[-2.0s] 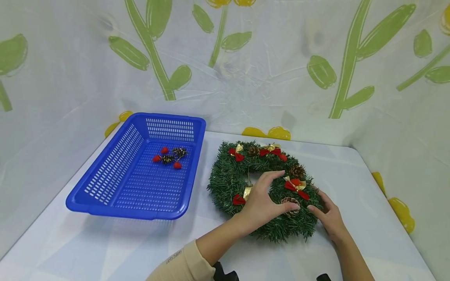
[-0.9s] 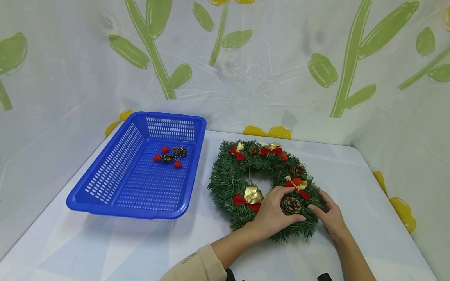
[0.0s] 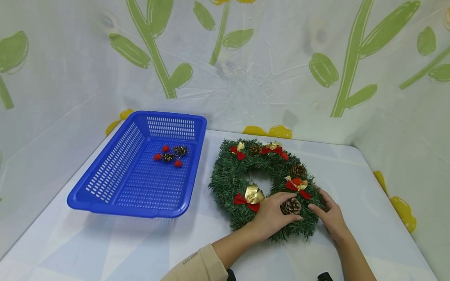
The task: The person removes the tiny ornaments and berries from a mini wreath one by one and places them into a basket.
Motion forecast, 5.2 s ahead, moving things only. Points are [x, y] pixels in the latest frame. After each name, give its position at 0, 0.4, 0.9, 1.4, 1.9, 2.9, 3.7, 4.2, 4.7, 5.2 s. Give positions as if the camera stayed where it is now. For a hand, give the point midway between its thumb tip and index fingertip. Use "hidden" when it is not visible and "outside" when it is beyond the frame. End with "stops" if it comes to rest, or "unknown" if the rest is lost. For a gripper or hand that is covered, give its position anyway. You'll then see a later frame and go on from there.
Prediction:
large white-tipped pine cone: [291, 206] [291, 203] [290, 202] [289, 199] [286, 197] [260, 190] [245, 187] [237, 185] [220, 172] [208, 162]
left hand: [300, 206] [300, 203] [299, 202] [297, 200] [294, 197] [270, 192] [254, 190] [246, 187] [229, 176] [214, 165]

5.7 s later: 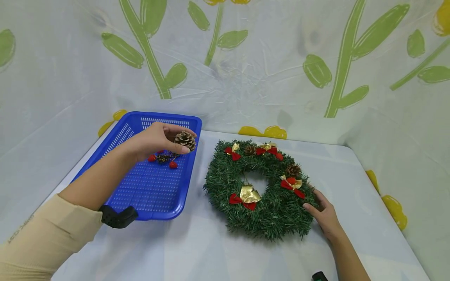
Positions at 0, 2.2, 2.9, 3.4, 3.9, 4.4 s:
large white-tipped pine cone: [185, 141] [145, 138] [145, 144] [146, 147] stops
left hand: [190, 144] [144, 136] [144, 141] [143, 131] [150, 119] unknown

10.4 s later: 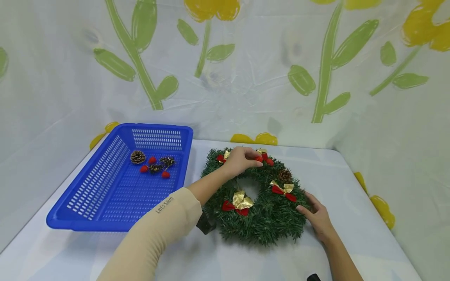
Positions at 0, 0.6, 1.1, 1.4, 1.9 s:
red berry ornament: [259, 159] [249, 146] [230, 140] [215, 138] hidden
left hand: [261, 161] [250, 149] [230, 143] [216, 139] unknown

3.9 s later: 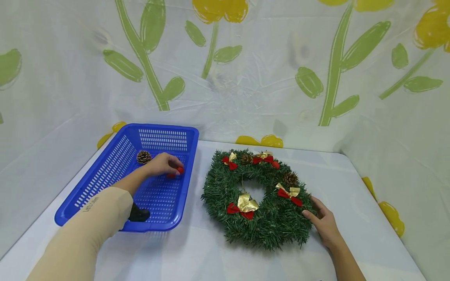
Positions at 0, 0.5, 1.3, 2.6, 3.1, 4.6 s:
left hand: [179, 171] [180, 173] [182, 157] [223, 138] [251, 146] [294, 168]

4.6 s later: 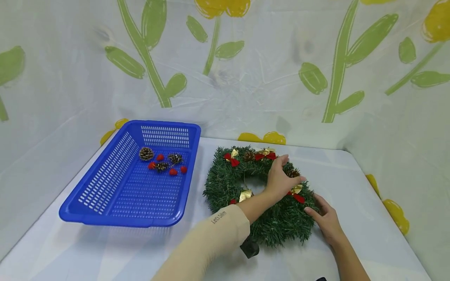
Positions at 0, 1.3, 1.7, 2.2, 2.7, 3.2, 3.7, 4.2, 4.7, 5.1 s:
brown pine cone: [294, 174] [290, 174] [287, 168] [290, 166] [277, 152] [266, 141] [254, 129] [238, 125] [215, 124] [193, 129]
left hand: [297, 166] [292, 172] [289, 166] [291, 166] [281, 151] [270, 140] [256, 128] [240, 125] [215, 124] [194, 129]

